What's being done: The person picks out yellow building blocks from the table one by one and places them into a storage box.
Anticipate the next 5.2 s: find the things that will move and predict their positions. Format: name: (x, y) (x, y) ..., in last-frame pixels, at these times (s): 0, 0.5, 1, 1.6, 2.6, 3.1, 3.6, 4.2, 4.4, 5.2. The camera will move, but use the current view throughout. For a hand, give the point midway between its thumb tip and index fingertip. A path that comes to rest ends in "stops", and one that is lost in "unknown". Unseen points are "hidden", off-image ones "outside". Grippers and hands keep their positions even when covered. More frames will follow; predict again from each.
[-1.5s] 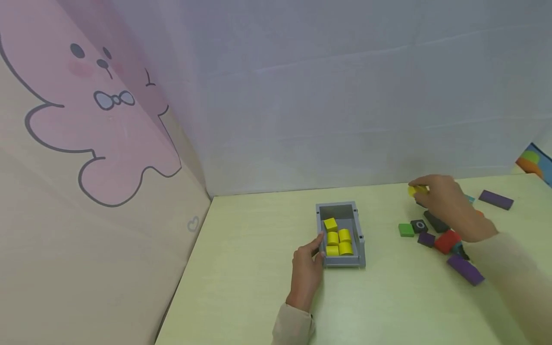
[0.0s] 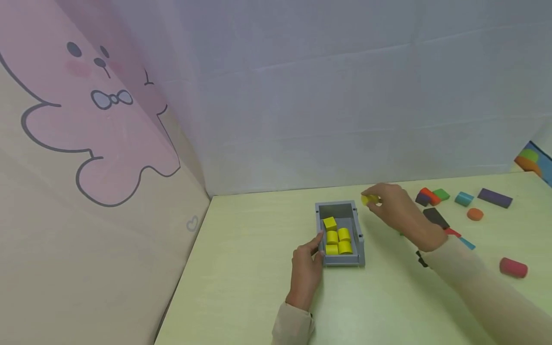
yellow cylinder block: (369, 199) (357, 203) (347, 209) (341, 213) hidden hidden hidden hidden hidden hidden
right hand: (364, 201) (352, 205) (343, 211) (337, 214) (335, 219) (336, 220) (334, 221) stops

